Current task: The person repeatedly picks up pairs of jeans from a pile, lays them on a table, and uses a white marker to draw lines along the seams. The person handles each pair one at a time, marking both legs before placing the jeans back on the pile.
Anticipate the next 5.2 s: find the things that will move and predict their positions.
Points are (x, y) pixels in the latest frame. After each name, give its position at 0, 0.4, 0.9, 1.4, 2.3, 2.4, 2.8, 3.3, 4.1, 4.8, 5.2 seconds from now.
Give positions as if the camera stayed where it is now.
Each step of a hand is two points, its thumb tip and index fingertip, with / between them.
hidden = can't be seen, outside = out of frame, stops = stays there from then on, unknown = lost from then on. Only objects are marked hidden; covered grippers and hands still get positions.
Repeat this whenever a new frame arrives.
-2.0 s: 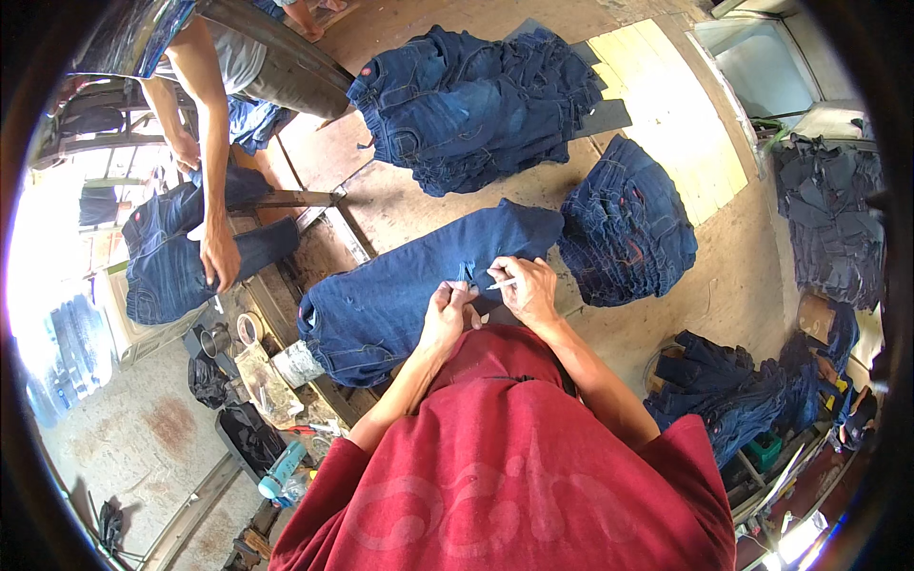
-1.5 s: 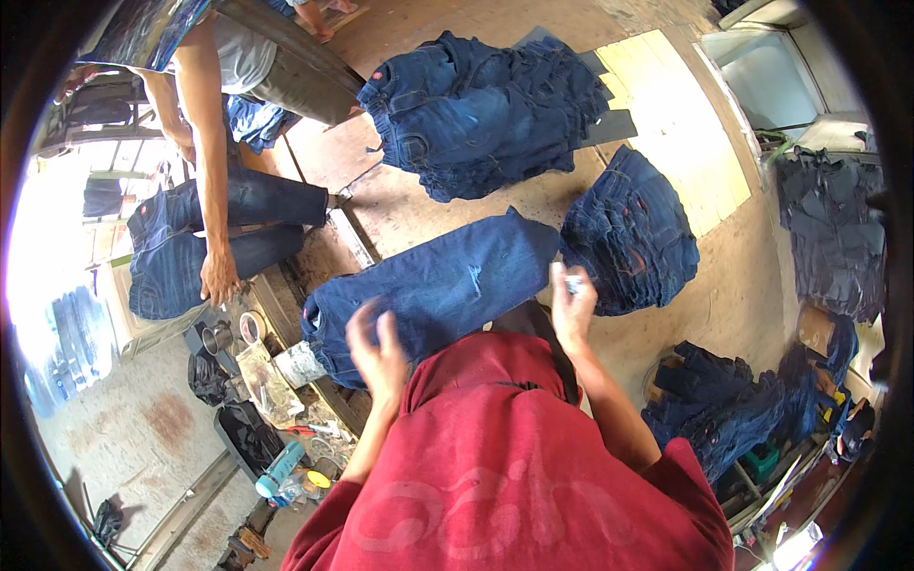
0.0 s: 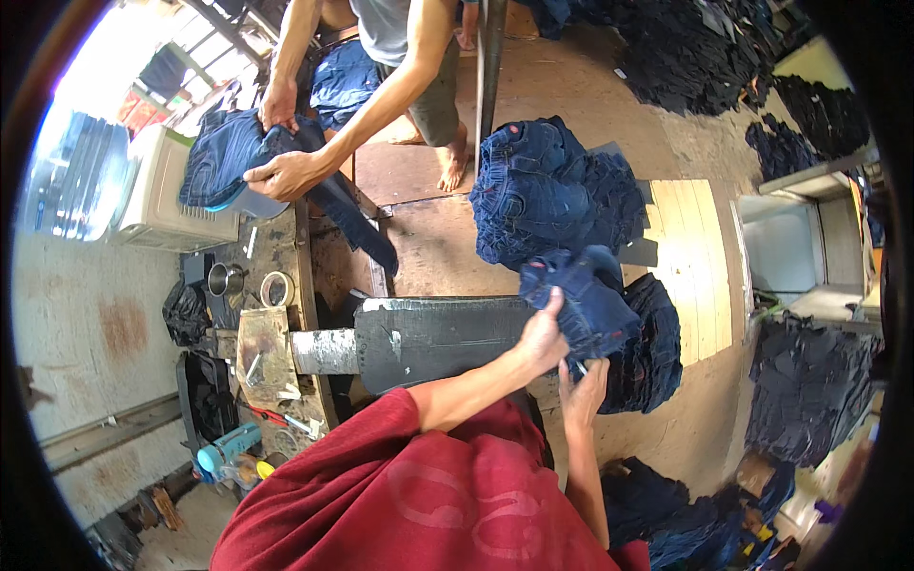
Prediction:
white marker tool: (581, 368) (448, 388) (615, 378) (627, 355) (493, 339) (481, 337) (468, 313) (475, 333) (479, 352) (477, 339) (479, 347)
blue jeans: (583, 300) (493, 324) (460, 350) (464, 347) (466, 340) (465, 335) (450, 334) (460, 331) (472, 335) stops
left hand: (554, 286)/(585, 288) (412, 288)/(443, 289) (365, 412)/(358, 396) (484, 283)/(462, 264) (510, 291)/(488, 298) (511, 286)/(489, 288) (503, 270)/(497, 263) stops
right hand: (562, 368)/(582, 366) (445, 391)/(455, 387) (597, 357)/(588, 372) (606, 340)/(609, 338) (488, 339)/(497, 329) (481, 339)/(484, 328) (468, 319)/(469, 318) (475, 338)/(475, 331) (477, 349)/(477, 343) (478, 341)/(478, 335) (480, 344)/(479, 348)

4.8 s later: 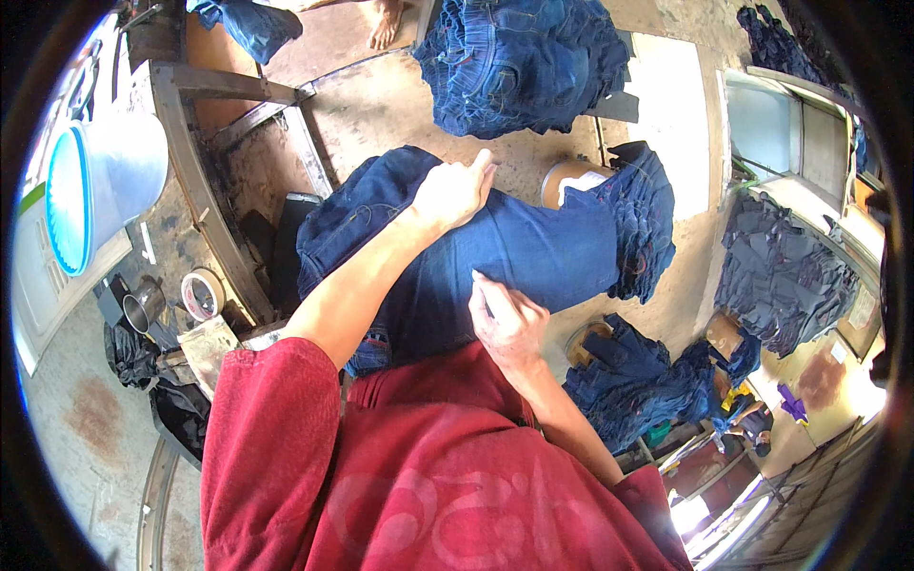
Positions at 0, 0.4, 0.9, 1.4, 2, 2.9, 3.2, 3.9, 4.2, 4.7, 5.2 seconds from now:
white marker tool: (481, 288) (487, 301) (485, 289) (484, 290) (512, 285) (530, 269) (536, 265) (515, 284) (525, 295) (530, 307) (522, 311)
blue jeans: (460, 261) (463, 261) (465, 259) (464, 261) (464, 263) (429, 240) (429, 247) (443, 241) (447, 241) (445, 250) (454, 249)
left hand: (493, 173)/(485, 164) (492, 173)/(485, 164) (493, 173)/(484, 163) (491, 174)/(484, 165) (491, 179)/(484, 164) (354, 327)/(313, 322) (380, 365)/(389, 335) (450, 329)/(453, 324) (454, 320)/(464, 318) (463, 338)/(468, 334) (478, 333)/(471, 344)
right hand: (482, 289)/(482, 285) (486, 294)/(486, 303) (485, 289)/(487, 297) (485, 290)/(485, 297) (511, 290)/(518, 277) (506, 262)/(504, 255) (527, 266)/(522, 256) (498, 282)/(510, 289) (506, 292)/(511, 292) (508, 306)/(512, 304) (503, 310)/(512, 308)

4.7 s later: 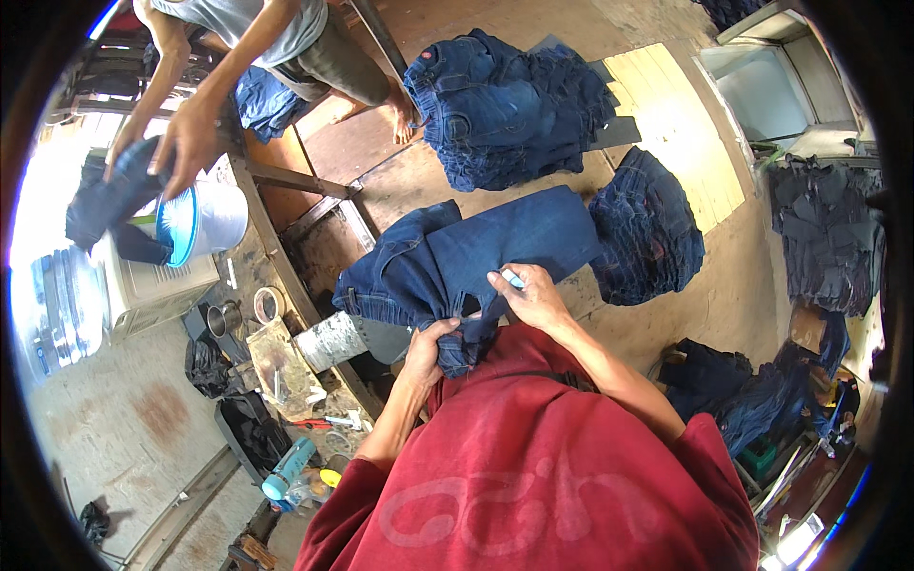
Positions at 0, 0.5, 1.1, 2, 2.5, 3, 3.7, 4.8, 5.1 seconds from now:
white marker tool: (513, 280) (505, 284) (500, 288) (492, 293) (616, 231) (838, 196) (656, 241) (543, 322) (594, 298)
blue jeans: (457, 268) (463, 265) (467, 262) (469, 258) (459, 272) (640, 160) (492, 110) stops
blue jeans: (656, 218) (656, 218) (656, 218) (656, 218) (656, 218) (656, 218) (657, 223) (548, 236) (480, 263)
left hand: (456, 312)/(464, 313) (466, 304)/(467, 320) (461, 335)/(461, 319) (455, 339)/(460, 316) (342, 297)/(350, 284) (574, 115)/(581, 112) (358, 160)/(342, 153) (449, 215)/(465, 212) (337, 284)/(353, 273)
right hand: (486, 277)/(500, 285) (483, 281)/(499, 286) (505, 278)/(514, 279) (496, 277)/(509, 275) (597, 211)/(598, 223) (824, 161)/(823, 170) (654, 254)/(664, 242) (532, 307)/(546, 305) (589, 217)/(560, 235)

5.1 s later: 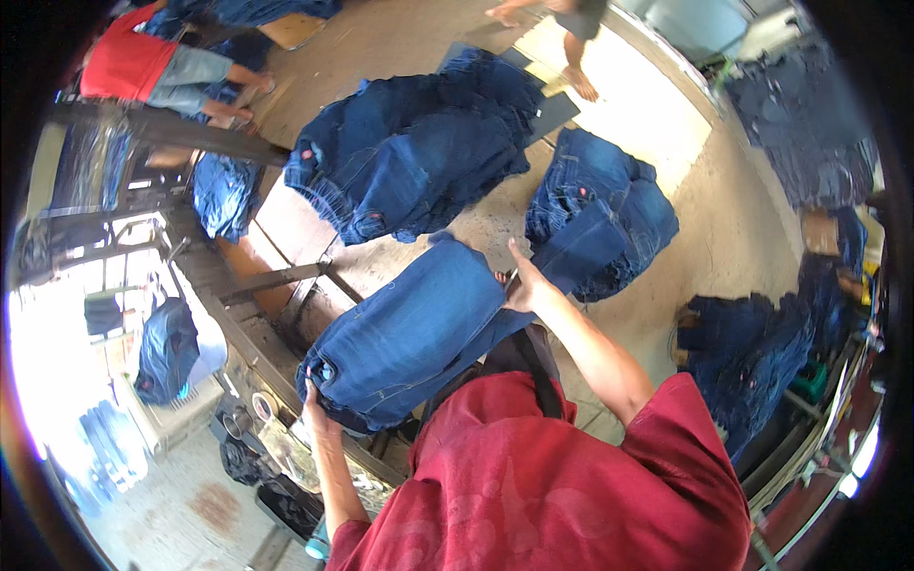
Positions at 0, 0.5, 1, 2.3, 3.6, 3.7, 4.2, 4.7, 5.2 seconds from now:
white marker tool: (507, 347) (576, 280) (675, 167) (636, 193) (420, 298) (415, 295) (441, 322) (427, 308) (419, 294)
blue jeans: (428, 317) (438, 312) (394, 342) (417, 336) (390, 330) stops
left hand: (307, 377)/(320, 363) (305, 373)/(305, 375) (529, 314)/(507, 265) (363, 376)/(317, 358) (421, 269)/(409, 269) (422, 270)/(411, 267) (421, 267)/(410, 266) (424, 269)/(416, 264) (425, 268)/(418, 263)
right hand: (521, 235)/(500, 261) (611, 161)/(596, 162) (622, 133)/(658, 151) (610, 192)/(620, 198) (422, 300)/(415, 289) (417, 296)/(410, 286) (441, 322)/(432, 307) (431, 313)/(424, 304) (420, 296)/(414, 289)

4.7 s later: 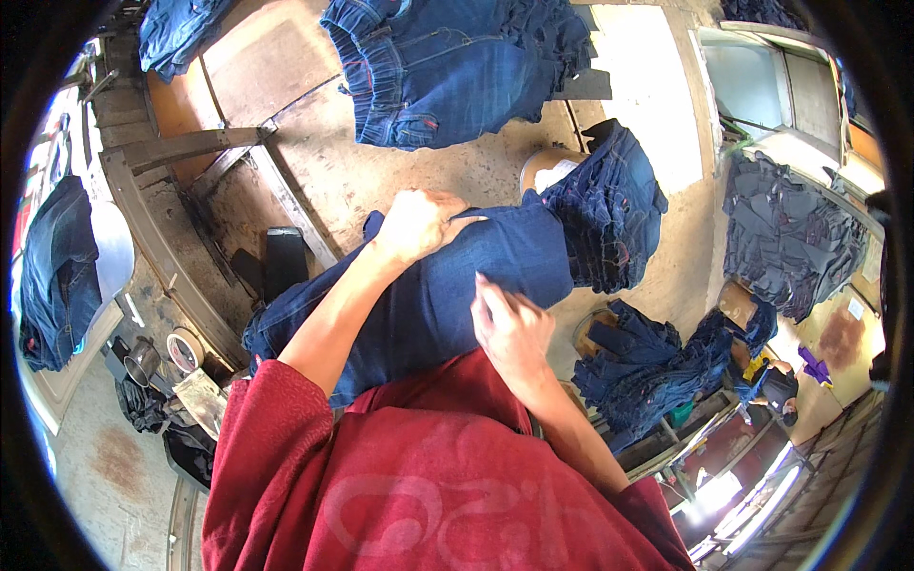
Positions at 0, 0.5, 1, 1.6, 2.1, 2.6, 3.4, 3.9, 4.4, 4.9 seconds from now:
white marker tool: (481, 287) (480, 268) (484, 267) (485, 268) (489, 267) (491, 268) hidden hidden (385, 310) (388, 305)
left hand: (476, 225)/(462, 212) (474, 223)/(463, 211) (475, 224)/(465, 210) (474, 223)/(469, 207) (479, 224)/(465, 212) (477, 223)/(465, 210) (313, 317)/(298, 278) (377, 283)/(363, 261) (382, 276)/(377, 262) (383, 270)/(374, 262)
right hand: (483, 294)/(480, 281) (478, 269)/(476, 259) (483, 271)/(481, 260) (484, 274)/(483, 264) (487, 268)/(487, 265) (488, 271)/(491, 273) (579, 251)/(581, 282) (615, 232)/(621, 240) (385, 311)/(382, 302) (388, 309)/(385, 302)

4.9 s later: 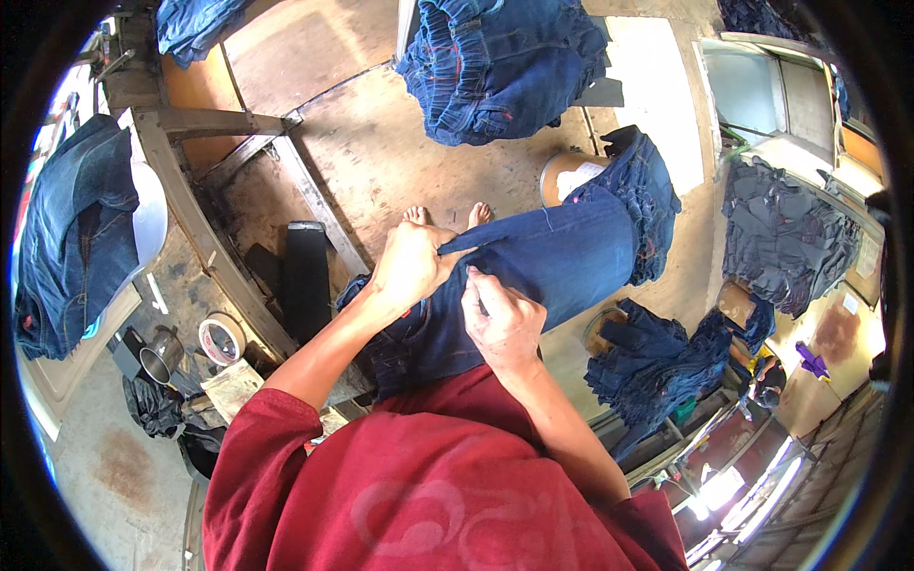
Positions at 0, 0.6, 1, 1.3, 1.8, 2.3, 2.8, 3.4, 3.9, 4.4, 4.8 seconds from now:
white marker tool: (476, 283) (479, 293) (480, 291) (480, 286) (493, 284) (483, 299) (485, 290) (483, 298) (492, 291) stops
left hand: (467, 249)/(457, 241) (463, 245)/(451, 235) (461, 243)/(448, 236) (463, 245)/(449, 236) (458, 239)/(450, 231) (456, 230)/(447, 222) (454, 231)/(443, 222) (452, 229)/(447, 220) stops

